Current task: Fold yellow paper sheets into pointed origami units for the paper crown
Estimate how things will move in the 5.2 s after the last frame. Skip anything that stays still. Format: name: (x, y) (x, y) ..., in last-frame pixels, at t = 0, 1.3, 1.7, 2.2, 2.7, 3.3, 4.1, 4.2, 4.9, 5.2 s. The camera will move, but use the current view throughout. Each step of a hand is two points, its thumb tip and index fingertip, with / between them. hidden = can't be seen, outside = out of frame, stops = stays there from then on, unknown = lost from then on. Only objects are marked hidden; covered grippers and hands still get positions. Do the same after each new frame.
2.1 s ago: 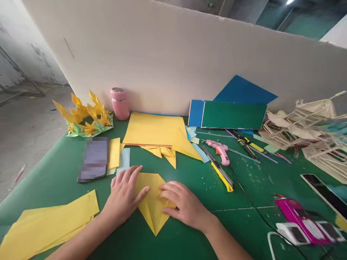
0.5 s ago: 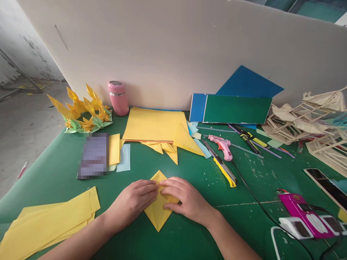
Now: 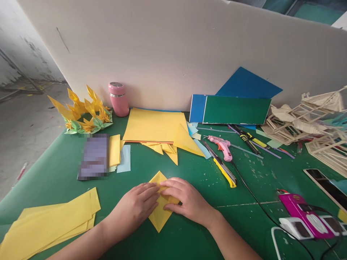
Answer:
folded yellow origami paper: (159, 202) (162, 201) (163, 202) (164, 204) (163, 203) (162, 196) (160, 200) (161, 199) (159, 196) (159, 195)
left hand: (156, 201)/(160, 199) (161, 218)/(165, 200) (159, 221)/(163, 204) (158, 219)/(160, 201) (153, 221)/(157, 204) (158, 215)/(163, 197) (154, 191)/(156, 191) (154, 190)/(157, 188) (150, 185)/(161, 175) (148, 184)/(161, 175)
right hand: (163, 207)/(160, 197) (164, 185)/(143, 186) (158, 188)/(140, 192) (154, 190)/(136, 197) (152, 189)/(133, 198) (172, 170)/(156, 170) (164, 192)/(160, 174) (170, 179)/(165, 173) (171, 174)/(165, 177) (171, 175)/(164, 179)

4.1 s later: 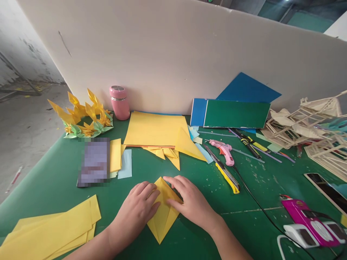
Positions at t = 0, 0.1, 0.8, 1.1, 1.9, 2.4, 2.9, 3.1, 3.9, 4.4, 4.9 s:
left hand: (157, 198)/(158, 197) (156, 196)/(160, 194) (152, 192)/(164, 181) (151, 191)/(164, 181) (153, 193)/(166, 180) (154, 192)/(165, 180) (153, 194)/(166, 181) (153, 193)/(165, 181) (153, 194)/(166, 184) (152, 193)/(162, 180) (153, 193)/(162, 182)
right hand: (167, 198)/(163, 180) (173, 185)/(167, 178) (175, 180)/(168, 183) (174, 181)/(166, 185) (173, 183)/(168, 187) (173, 183)/(168, 187) (173, 184)/(167, 188) (174, 185)/(167, 188) (181, 181)/(173, 182) (171, 184)/(167, 185) (166, 191)/(161, 185)

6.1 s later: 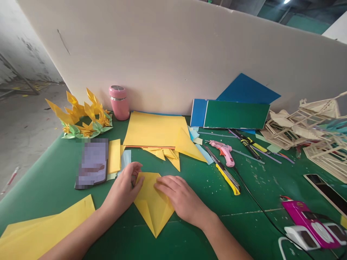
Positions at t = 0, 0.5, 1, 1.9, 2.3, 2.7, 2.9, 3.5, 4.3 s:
left hand: (142, 176)/(141, 170) (142, 176)/(142, 175) (142, 177)/(144, 181) (144, 181)/(149, 185) (144, 183)/(150, 188) (143, 183)/(150, 188) (145, 184)/(150, 189) (142, 182)/(148, 190) (143, 183)/(155, 176)

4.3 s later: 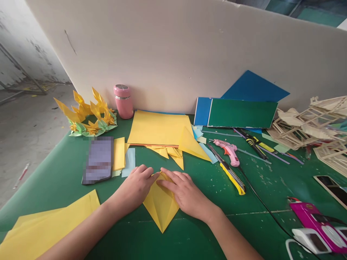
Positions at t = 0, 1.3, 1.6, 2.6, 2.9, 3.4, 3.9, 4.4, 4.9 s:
folded yellow origami paper: (160, 200) (161, 200) (160, 200) (165, 200) (166, 209) (158, 192) (159, 189) stops
left hand: (146, 180)/(159, 173) (145, 181)/(159, 170) (147, 177)/(151, 177) (158, 186)/(158, 183) (155, 184)/(158, 192) (151, 175)/(153, 174) (156, 184)/(145, 179) (158, 193)/(147, 196) (158, 200)/(156, 184)
right hand: (174, 188)/(157, 183) (175, 188)/(157, 182) (174, 189)/(157, 183) (176, 187)/(163, 174) (171, 186)/(169, 166) (169, 185)/(163, 181) (173, 184)/(165, 185) (182, 187)/(170, 191) (167, 186)/(161, 182)

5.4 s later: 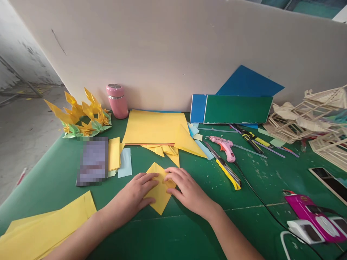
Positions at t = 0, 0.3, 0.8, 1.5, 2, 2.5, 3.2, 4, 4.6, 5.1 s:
folded yellow origami paper: (159, 188) (159, 188) (160, 187) (157, 175) stops
left hand: (153, 196)/(161, 185) (161, 210)/(161, 184) (154, 210)/(156, 189) (144, 179)/(148, 178) (138, 180)/(143, 186) (137, 182)/(146, 182) (139, 182)/(144, 181) (152, 179)/(153, 184) (150, 169)/(151, 166) (148, 170)/(148, 171)
right hand: (167, 188)/(162, 184) (161, 209)/(163, 191) (179, 177)/(172, 180) (172, 177)/(167, 181) (172, 172)/(167, 174) (174, 174)/(164, 176) (175, 174)/(164, 175) (166, 175)/(161, 173) (165, 170)/(161, 165) (165, 172)/(161, 171)

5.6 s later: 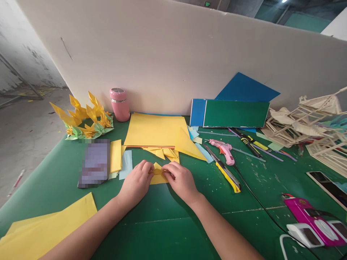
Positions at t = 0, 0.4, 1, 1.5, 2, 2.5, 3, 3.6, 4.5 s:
folded yellow origami paper: (157, 175) (157, 175) (157, 175) (157, 174) (157, 174) (155, 174) (157, 177) (173, 180) (175, 158)
left hand: (150, 171)/(152, 174) (147, 172)/(150, 177) (150, 176)/(152, 182) (149, 176)/(150, 184) (145, 181)/(149, 187) (146, 205)/(160, 185) (147, 188)/(151, 187) (174, 168)/(177, 172) (172, 172)/(180, 169)
right hand: (166, 171)/(161, 174) (167, 172)/(163, 175) (167, 172)/(164, 179) (164, 173)/(159, 176) (164, 175)/(161, 179) (169, 181)/(157, 177) (166, 188)/(156, 181) (179, 188)/(170, 183) (191, 159)/(185, 155)

